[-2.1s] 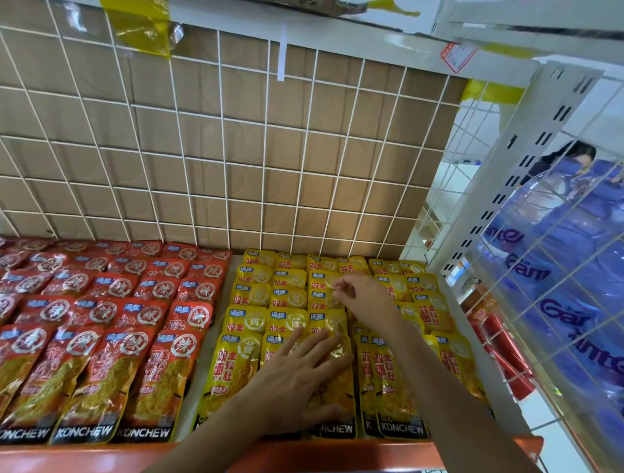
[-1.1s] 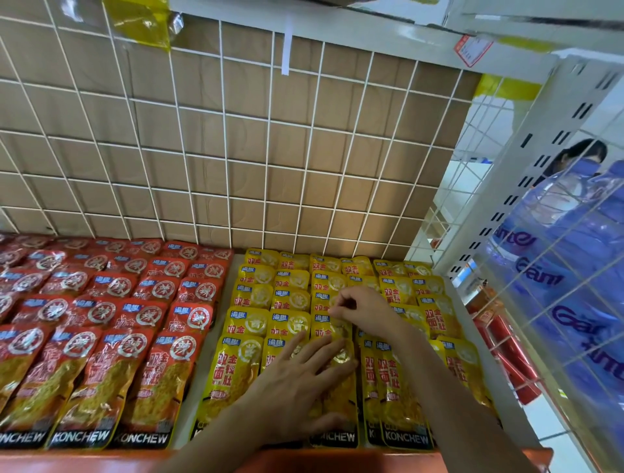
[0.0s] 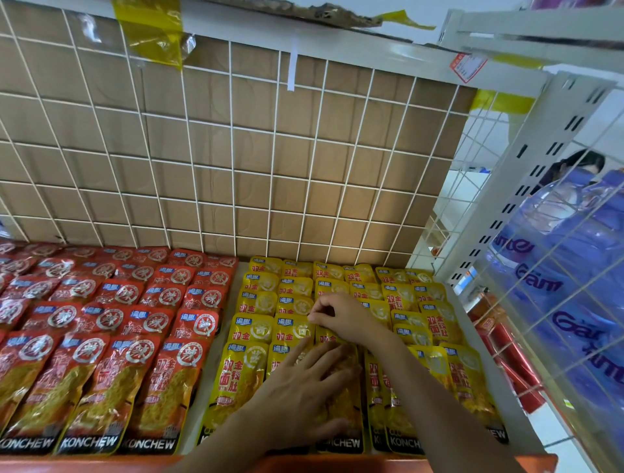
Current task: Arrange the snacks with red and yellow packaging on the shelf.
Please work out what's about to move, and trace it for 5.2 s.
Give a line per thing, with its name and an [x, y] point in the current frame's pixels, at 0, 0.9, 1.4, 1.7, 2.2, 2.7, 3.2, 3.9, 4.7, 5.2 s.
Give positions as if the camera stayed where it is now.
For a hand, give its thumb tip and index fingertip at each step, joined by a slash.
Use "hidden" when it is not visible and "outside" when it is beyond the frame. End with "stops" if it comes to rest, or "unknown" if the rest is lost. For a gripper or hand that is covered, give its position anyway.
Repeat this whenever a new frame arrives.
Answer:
left hand: [352, 421]/[353, 375] [350, 362]/[354, 324] [294, 293]/[293, 289] [295, 289]/[294, 287] [299, 295]/[290, 291] [297, 290]/[294, 287] [300, 289]/[294, 289] [308, 279]/[312, 270] [325, 275]/[324, 276] [325, 272]/[325, 273]
right hand: [306, 314]/[310, 318] [336, 295]/[338, 292] [332, 302]/[336, 294] [333, 296]/[335, 291] [331, 297]/[334, 290] [307, 308]/[304, 303] [302, 313]/[306, 310] [353, 287]/[352, 285] [345, 296]/[339, 290] [342, 296]/[338, 289]

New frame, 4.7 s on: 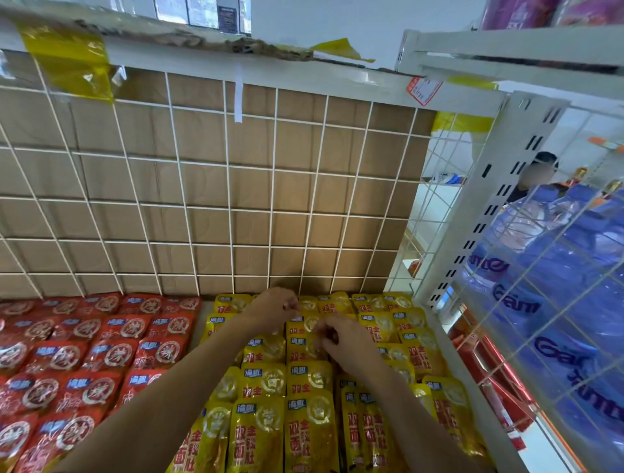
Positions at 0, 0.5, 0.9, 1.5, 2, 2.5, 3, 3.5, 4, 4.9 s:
left hand: [298, 309]/[297, 310] [298, 306]/[298, 306] [295, 301]/[297, 302] [282, 304]/[281, 303] [275, 310]/[274, 308] [275, 306]/[274, 304] [277, 305]/[277, 305] [316, 315]/[319, 299] [354, 348]/[325, 302] [333, 321]/[312, 293]
right hand: [320, 332]/[313, 326] [316, 333]/[311, 325] [316, 333]/[311, 324] [314, 332]/[311, 327] [302, 328]/[299, 315] [276, 342]/[275, 327] [275, 341]/[274, 327] [346, 318]/[345, 302] [344, 317]/[344, 304] [338, 309]/[331, 296]

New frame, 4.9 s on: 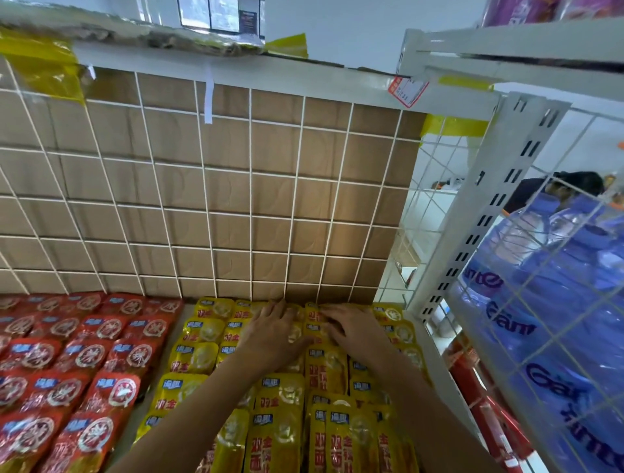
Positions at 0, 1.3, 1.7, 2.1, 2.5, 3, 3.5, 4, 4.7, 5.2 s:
left hand: [315, 332]/[297, 300] [320, 357]/[319, 318] [321, 352]/[312, 310] [313, 349]/[305, 309] [284, 323]/[292, 306] [286, 313]/[287, 311] [289, 318]/[294, 315] [290, 338]/[300, 331] [291, 341]/[301, 333] [329, 385]/[330, 371]
right hand: [322, 318]/[317, 304] [323, 312]/[323, 302] [327, 322]/[337, 317] [329, 318]/[339, 320] [330, 319]/[340, 322] [329, 318]/[340, 320] [330, 315]/[335, 315] [328, 344]/[337, 342] [330, 339]/[335, 339] [336, 403]/[344, 390]

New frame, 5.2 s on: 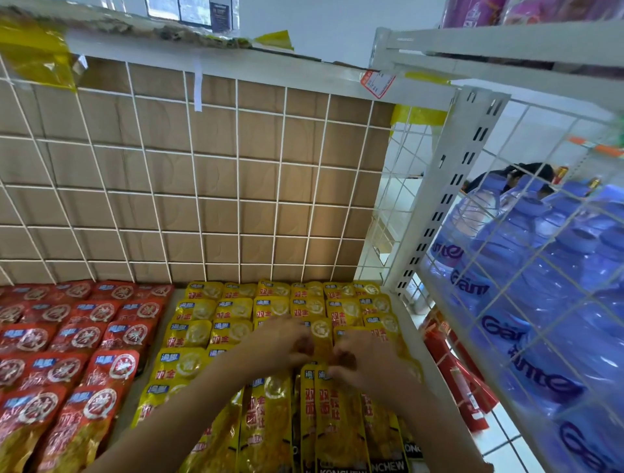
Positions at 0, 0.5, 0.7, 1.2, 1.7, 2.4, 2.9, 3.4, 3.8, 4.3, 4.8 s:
yellow KONCHEW snack packet: [339, 421] [339, 421] [339, 421] [339, 421] [339, 421] [339, 421] [339, 421] [339, 421] [339, 421] [331, 417] [364, 403]
left hand: [316, 351]/[316, 339] [315, 348]/[311, 341] [313, 342]/[310, 338] [309, 333]/[308, 331] [308, 335]/[306, 332] [283, 340]/[282, 333] [283, 337]/[281, 333] [284, 338]/[282, 332] [294, 331]/[294, 330] [328, 343]/[334, 329] [338, 393]/[347, 345]
right hand: [322, 363]/[329, 353] [319, 372]/[331, 360] [324, 368]/[333, 362] [326, 367]/[334, 367] [314, 368]/[317, 361] [311, 372]/[314, 358] [312, 370]/[314, 356] [280, 386]/[279, 354] [327, 353]/[324, 327] [333, 378]/[341, 356] [378, 357]/[376, 359]

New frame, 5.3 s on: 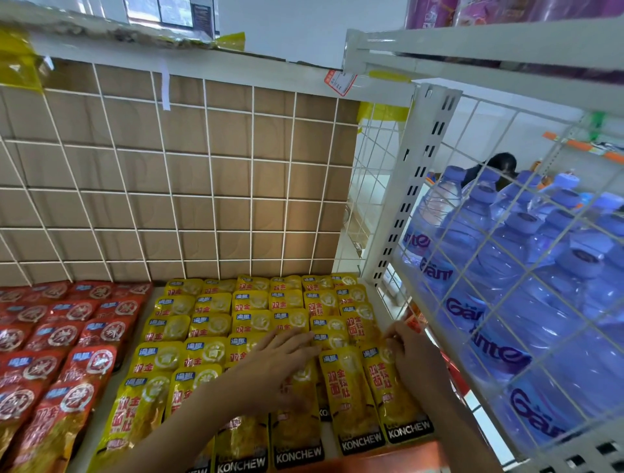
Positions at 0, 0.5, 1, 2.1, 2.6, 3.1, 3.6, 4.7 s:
yellow KONCHEW snack packet: [394, 389] [389, 403] stops
yellow KONCHEW snack packet: [349, 398] [349, 398] [343, 395] [340, 384] [340, 384] [340, 397] stops
left hand: [314, 398]/[328, 340] [308, 324]/[314, 296] [311, 292]/[314, 281] [315, 289]/[314, 289] [319, 287]/[318, 286] [321, 320]/[319, 314] [326, 323]/[325, 320] [329, 330]/[326, 322]
right hand: [388, 336]/[384, 339] [335, 355]/[341, 338] [329, 338]/[338, 338] [333, 294]/[334, 296] [336, 302]/[339, 302] [330, 339]/[334, 339] [339, 343]/[335, 341] [339, 342]/[337, 341]

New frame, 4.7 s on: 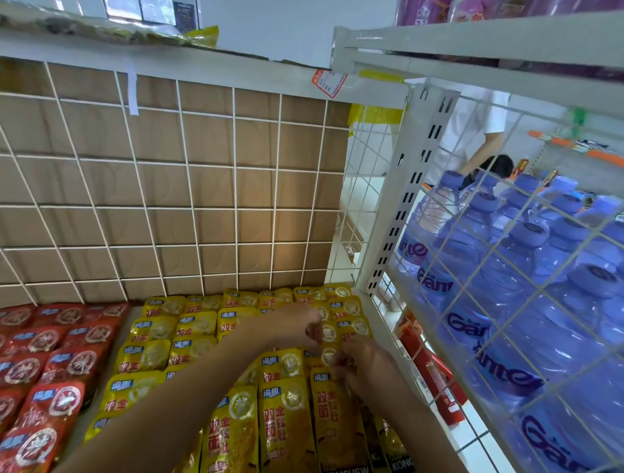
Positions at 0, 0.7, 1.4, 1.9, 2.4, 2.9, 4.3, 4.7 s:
yellow KONCHEW snack packet: [389, 433] [389, 433] [393, 415] [388, 417] [388, 416] [382, 422] stops
left hand: [323, 348]/[320, 339] [322, 344]/[320, 337] [353, 338]/[353, 331] [364, 355]/[369, 345] [369, 351]/[371, 348] [367, 337]/[367, 333] [338, 304]/[342, 304] [346, 317]/[346, 313]
right hand: [335, 362]/[332, 361] [328, 366]/[326, 357] [379, 365]/[384, 354] [381, 373]/[386, 361] [384, 373]/[391, 364] [375, 377]/[380, 367] [386, 360]/[389, 348] [362, 342]/[367, 331]

